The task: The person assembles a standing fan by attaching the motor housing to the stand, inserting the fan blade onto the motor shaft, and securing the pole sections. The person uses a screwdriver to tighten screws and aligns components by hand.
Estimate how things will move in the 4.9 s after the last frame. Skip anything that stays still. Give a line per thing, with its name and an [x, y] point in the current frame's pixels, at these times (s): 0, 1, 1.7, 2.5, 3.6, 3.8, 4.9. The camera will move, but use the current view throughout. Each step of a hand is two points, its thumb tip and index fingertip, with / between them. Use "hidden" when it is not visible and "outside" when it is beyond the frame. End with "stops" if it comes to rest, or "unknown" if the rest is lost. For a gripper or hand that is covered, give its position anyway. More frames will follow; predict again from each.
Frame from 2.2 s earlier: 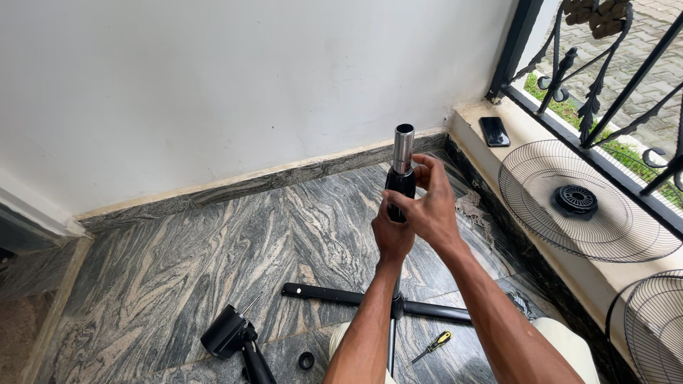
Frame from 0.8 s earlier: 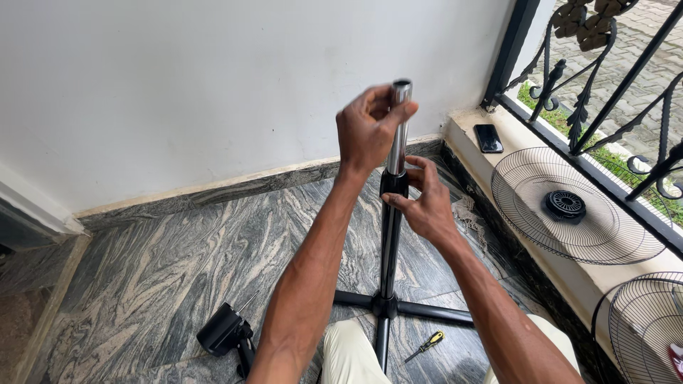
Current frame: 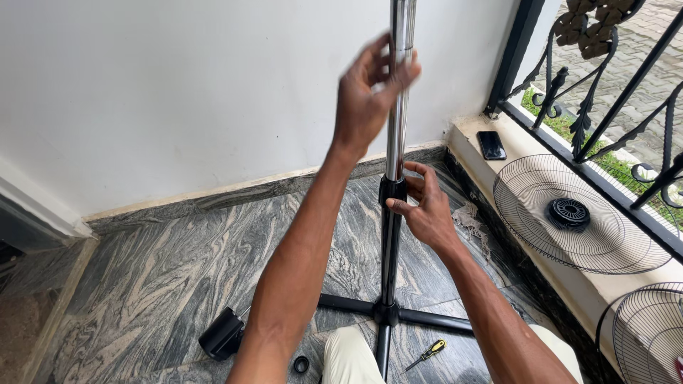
chrome inner pole tube: [399, 85] [398, 40] [402, 58] [396, 74] [396, 75] [398, 78] [400, 81]
left hand: [414, 72]/[399, 40] [405, 86]/[396, 71] [422, 38]/outside [397, 156]/[397, 148] stops
right hand: [388, 205]/[405, 167] [389, 198]/[406, 160] [380, 192]/[400, 174] [378, 198]/[404, 165] [383, 197]/[403, 159] [378, 198]/[407, 162] [383, 192]/[410, 156]

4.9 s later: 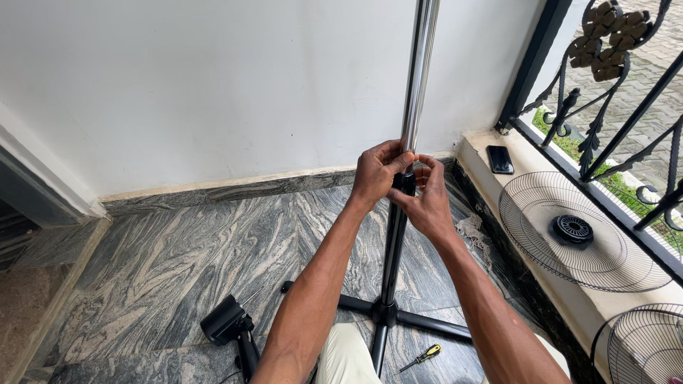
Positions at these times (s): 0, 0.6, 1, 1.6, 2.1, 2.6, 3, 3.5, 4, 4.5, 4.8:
chrome inner pole tube: [418, 85] [421, 86] [419, 85] [419, 88] [418, 83] [417, 85] [418, 49] [423, 57] [421, 27] [410, 35] [416, 83]
black ribbed locking collar: [403, 183] [403, 186] [403, 186] [404, 183] [407, 171] [407, 166] [412, 78] outside outside outside [397, 255]
left hand: [411, 157]/[411, 148] [414, 155]/[413, 146] [412, 156]/[411, 148] [412, 154]/[413, 148] [411, 156]/[412, 147] [408, 150]/[414, 140] [416, 168]/[414, 161] [408, 175]/[406, 170] [402, 145]/[400, 141] [396, 179]/[399, 169] [408, 281]/[396, 237]
right hand: [393, 193]/[422, 159] [410, 196]/[452, 158] [441, 187]/[471, 161] [400, 198]/[436, 160] [404, 183]/[427, 150] [405, 181]/[416, 144] [414, 93]/[430, 53] [430, 12]/outside outside outside [416, 262]/[418, 255]

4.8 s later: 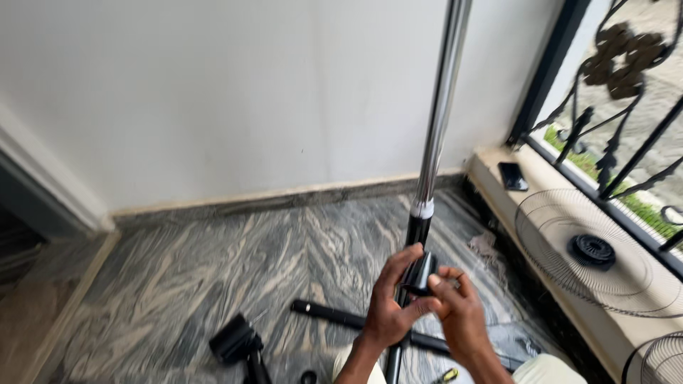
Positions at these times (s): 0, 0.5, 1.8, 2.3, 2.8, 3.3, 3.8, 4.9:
chrome inner pole tube: [443, 101] [443, 101] [448, 115] [447, 118] [446, 117] [443, 118] [442, 110] [436, 133]
black ribbed locking collar: [419, 273] [320, 370] [333, 336] stops
left hand: [431, 301]/[418, 254] [333, 372]/[317, 362] [439, 224]/[425, 203] [440, 223]/[423, 200] [441, 224]/[424, 199] [438, 223]/[422, 198] [435, 222]/[419, 192] [419, 168]/[414, 144]
right hand: [436, 279]/[437, 272] [389, 339]/[387, 344] [428, 165]/[434, 160] [430, 150]/[440, 141] [424, 192]/[431, 185] [424, 183]/[430, 182] [427, 179]/[432, 177] [428, 140]/[435, 133]

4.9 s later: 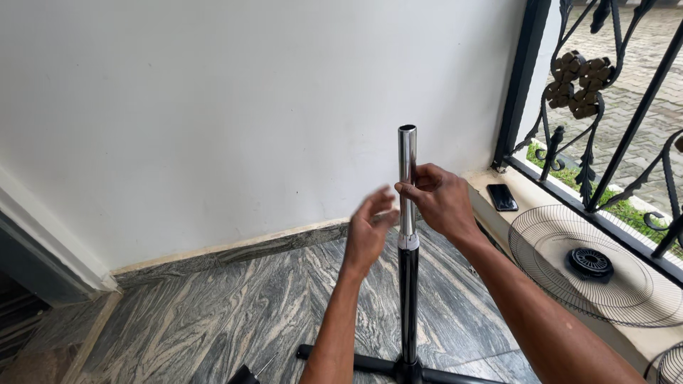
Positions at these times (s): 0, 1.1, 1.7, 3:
chrome inner pole tube: [408, 179] [411, 223] stops
left hand: [396, 213]/[390, 191] [420, 216]/[410, 218] [419, 219]/[410, 222] [421, 274]/[405, 253]
right hand: [401, 186]/[407, 179] [403, 266]/[411, 248] [400, 271]/[408, 255] [402, 258]/[414, 241]

